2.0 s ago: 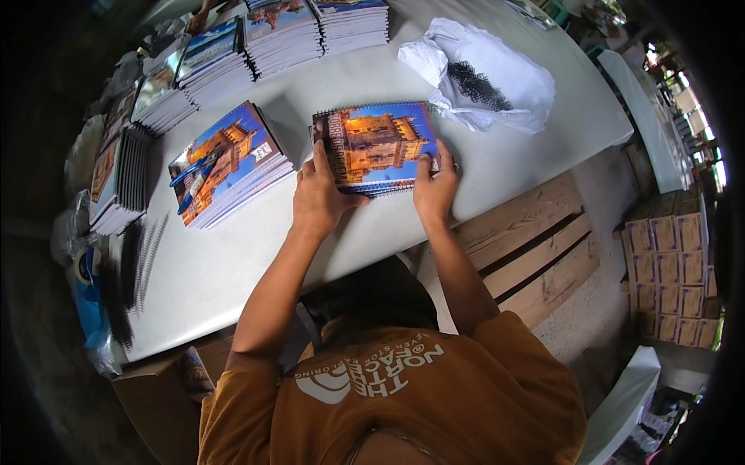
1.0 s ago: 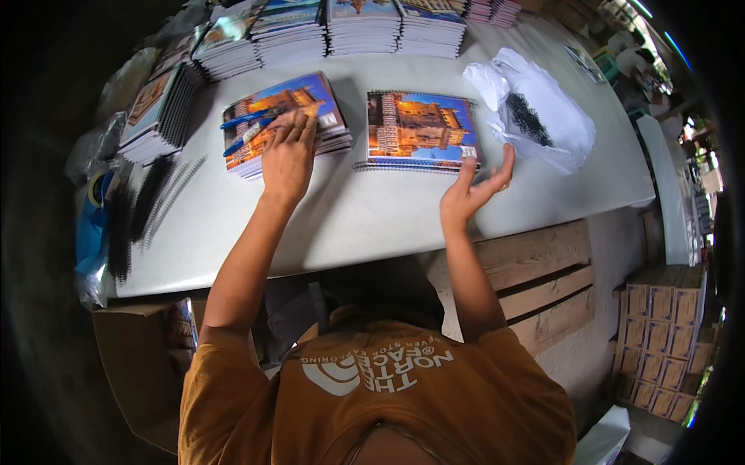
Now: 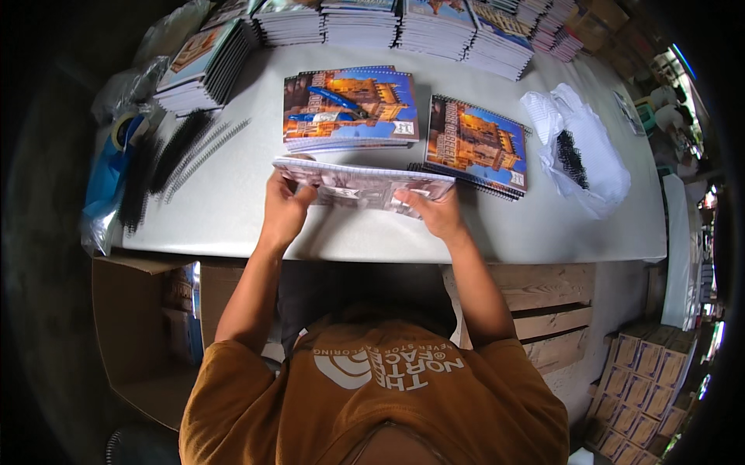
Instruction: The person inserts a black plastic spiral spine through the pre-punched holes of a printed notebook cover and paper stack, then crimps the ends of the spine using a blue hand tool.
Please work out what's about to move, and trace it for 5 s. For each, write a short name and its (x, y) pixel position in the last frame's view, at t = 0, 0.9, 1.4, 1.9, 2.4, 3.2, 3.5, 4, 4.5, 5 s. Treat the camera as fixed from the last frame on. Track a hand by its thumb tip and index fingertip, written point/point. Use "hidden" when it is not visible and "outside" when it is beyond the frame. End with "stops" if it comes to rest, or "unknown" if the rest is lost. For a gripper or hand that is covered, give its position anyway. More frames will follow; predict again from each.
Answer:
tower cover notebook: (363, 187) (361, 181) (358, 184) (349, 194) (322, 217) (330, 232) (332, 234) (347, 235) (335, 241) (321, 234)
black spiral coil: hidden (269, 156) (241, 197) (264, 161) (222, 181) (224, 199) (228, 198) (252, 189) (224, 187) (274, 206)
left hand: (308, 186)/(302, 152) (265, 150)/(269, 174) (259, 138)/(263, 170) (268, 170)/(268, 152) (294, 223)/(211, 168) (303, 264)/(241, 206) (302, 268)/(236, 213) (340, 284)/(298, 223) (339, 262)/(303, 206) (353, 261)/(324, 224)
right hand: (405, 192)/(406, 176) (402, 191)/(401, 169) (400, 196)/(394, 176) (391, 207)/(379, 187) (373, 224)/(360, 208) (360, 236)/(349, 218) (353, 239)/(344, 222) (352, 236)/(340, 217) (334, 235)/(323, 211) (330, 239)/(318, 209)

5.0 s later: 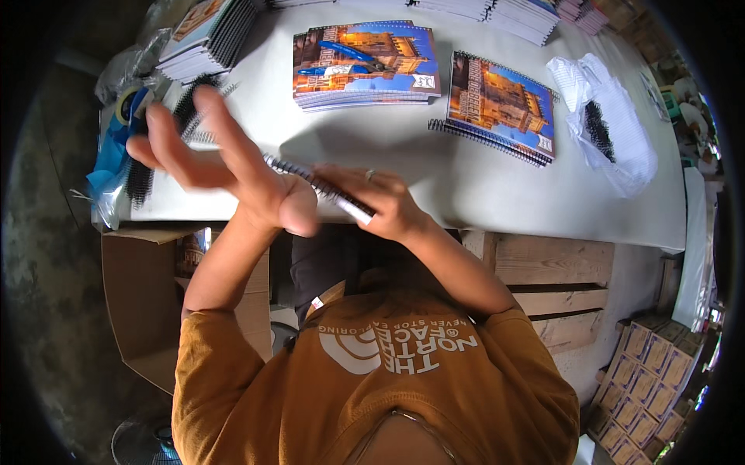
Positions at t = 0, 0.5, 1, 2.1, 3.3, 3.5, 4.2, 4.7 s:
tower cover notebook: (332, 194) (335, 156) (396, 186) (500, 96) stops
black spiral coil: (279, 165) (315, 138) (405, 136) (485, 116) (490, 122) stops
tower cover notebook: (365, 63) (365, 63) (365, 63) (363, 63) (398, 144) (403, 131) (401, 130) (397, 139)
black spiral coil: hidden hidden hidden hidden (201, 109) (250, 91) (311, 95) (294, 97)
left hand: (367, 224)/(334, 182) (386, 246)/(337, 170) (375, 133)/(378, 127) (371, 95)/(389, 69) (194, 103)/(191, 105) (249, 118)/(254, 78) (296, 85)/(302, 111) (310, 112)/(315, 79)
right hand: (342, 201)/(329, 167) (343, 196)/(345, 139) (394, 148)/(405, 138) (523, 146)/(527, 132) (446, 145)/(444, 118) (449, 144)/(445, 121) (443, 145)/(440, 123) (440, 153)/(435, 131)

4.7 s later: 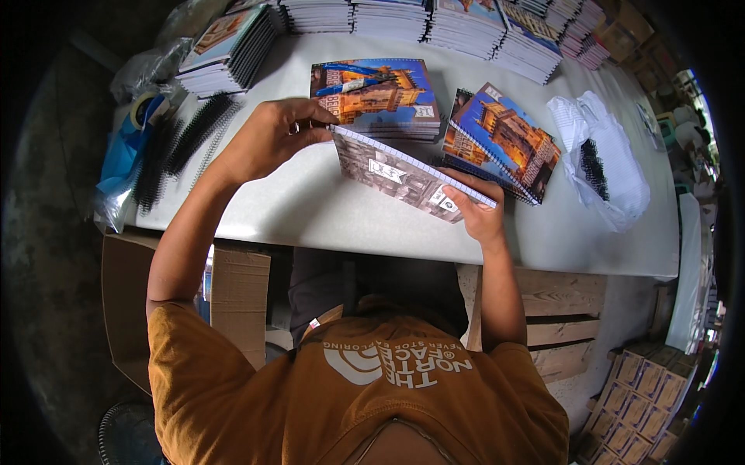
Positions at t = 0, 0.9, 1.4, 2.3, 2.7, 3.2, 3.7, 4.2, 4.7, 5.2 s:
stack of spiral-bound tower notebooks: (473, 145) (473, 145) (473, 145) (473, 145) (473, 145) (473, 145) (473, 145) (473, 145) (473, 145) (492, 174)
tower cover notebook: (405, 174) (380, 197) (371, 212) (373, 236) (360, 243) (336, 199) (376, 239) (404, 227) (541, 124) (514, 144)
black spiral coil: (312, 126) (286, 140) (247, 160) (300, 197) (240, 187) (322, 200) (401, 201) (445, 207) (564, 91) (530, 118)
left hand: (326, 143)/(332, 110) (341, 214)/(287, 141) (349, 251)/(305, 164) (368, 289)/(341, 217) (362, 246)/(303, 178) (381, 266)/(377, 229) (333, 211)/(341, 184) (385, 173)/(387, 166) (494, 80)/(477, 60) (479, 155)/(455, 127)
right hand: (444, 190)/(441, 169) (424, 215)/(417, 193) (406, 222)/(398, 204) (382, 228)/(375, 207) (361, 234)/(356, 208) (354, 232)/(350, 199) (387, 227)/(393, 175) (409, 199)/(422, 192) (572, 187)/(572, 175) (551, 170)/(547, 170)

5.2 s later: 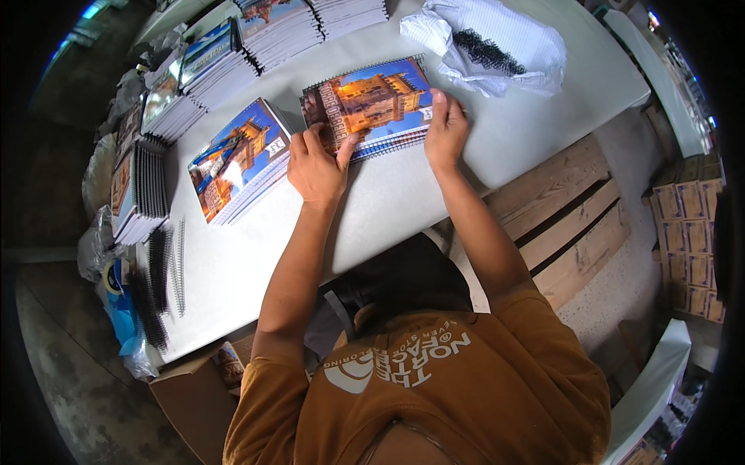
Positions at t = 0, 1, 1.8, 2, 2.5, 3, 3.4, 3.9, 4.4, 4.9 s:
black spiral coil: (361, 72) (361, 64) (340, 74) stops
tower cover notebook: (239, 157) (239, 157) (239, 161) (237, 164) (235, 164) (233, 167) (216, 159) (268, 232) (267, 220) (263, 231)
black spiral coil: hidden hidden (180, 268) (180, 268) (180, 268) (180, 268) (180, 268) (179, 268) (192, 295) (197, 303)
left hand: (355, 137)/(320, 130) (373, 161)/(308, 112) (262, 160)/(261, 161) (270, 163)/(262, 151) (249, 155)/(254, 153) (270, 156)/(258, 144) (173, 211)/(164, 186) (194, 250)/(183, 245) (189, 252)/(205, 261) (182, 245)/(195, 256)
right hand: (433, 94)/(433, 95) (439, 92)/(440, 81) (320, 161)/(322, 128) (319, 166)/(316, 137) (279, 149)/(300, 119) (275, 94)/(267, 100) (289, 121)/(274, 108) (302, 225)/(293, 210) (299, 204)/(285, 187) (299, 212)/(279, 201)

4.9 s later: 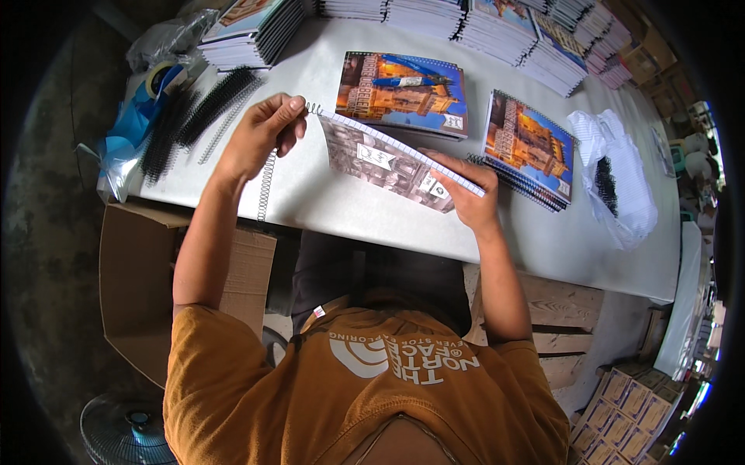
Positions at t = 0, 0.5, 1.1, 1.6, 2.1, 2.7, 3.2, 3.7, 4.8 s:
tower cover notebook: (393, 160) (396, 161) (395, 171) (388, 177) (380, 187) (386, 206) (381, 210) (373, 226) (342, 197)
black spiral coil: (270, 165) (296, 131) (262, 166) (308, 134) (305, 144) (282, 145) (290, 154) (313, 179) (256, 155)
left hand: (300, 101)/(298, 121) (303, 115)/(299, 131) (307, 115)/(303, 124) (305, 136)/(315, 104) (306, 153)/(309, 126) (328, 201)/(293, 139) (365, 232)/(306, 149) (376, 249)/(337, 176) (400, 43)/outside
right hand: (433, 174)/(429, 150) (432, 174)/(433, 149) (431, 184)/(428, 163) (425, 190)/(419, 171) (424, 196)/(414, 176) (401, 214)/(401, 191) (395, 220)/(393, 197) (380, 220)/(378, 193) (329, 228)/(316, 208)

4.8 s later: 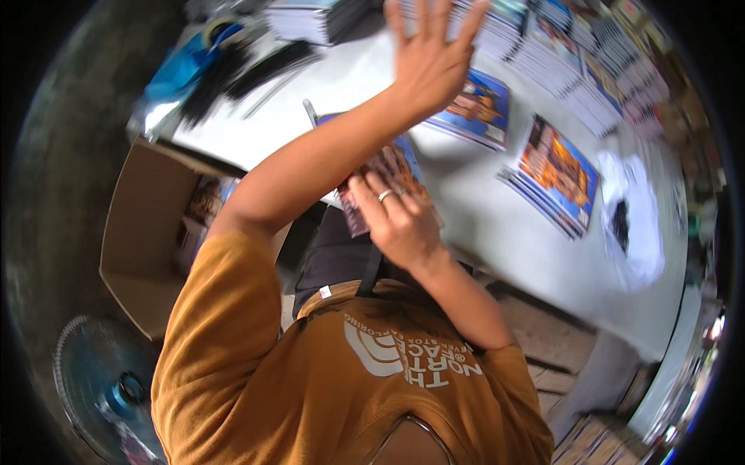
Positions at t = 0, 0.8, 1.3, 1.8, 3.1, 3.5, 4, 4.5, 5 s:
tower cover notebook: (382, 174) (421, 163) (425, 185) (419, 175) (457, 210) (453, 219) (531, 171) (567, 156) (570, 154)
black spiral coil: (312, 114) (343, 75) (334, 89) (370, 113) (478, 165) (470, 168) (566, 222) (550, 171) (557, 177)
tower cover notebook: (468, 107) (468, 107) (468, 107) (468, 107) (468, 107) (468, 107) (468, 107) (455, 91) (468, 158)
left hand: (460, 48)/(471, 2) (475, 121)/(464, 77) (406, 215)/(391, 115) (417, 230)/(417, 149) (465, 162)/(474, 155) (457, 168)/(465, 162) (490, 113)/(493, 82) (447, 93)/(447, 84) (316, 71)/(310, 49)
right hand: (362, 203)/(354, 180) (443, 169)/(439, 150) (412, 187)/(416, 158) (406, 188)/(415, 157) (468, 178)/(472, 174) (471, 182)/(475, 176) (583, 179)/(593, 173) (569, 191)/(601, 201) (517, 176)/(525, 167)

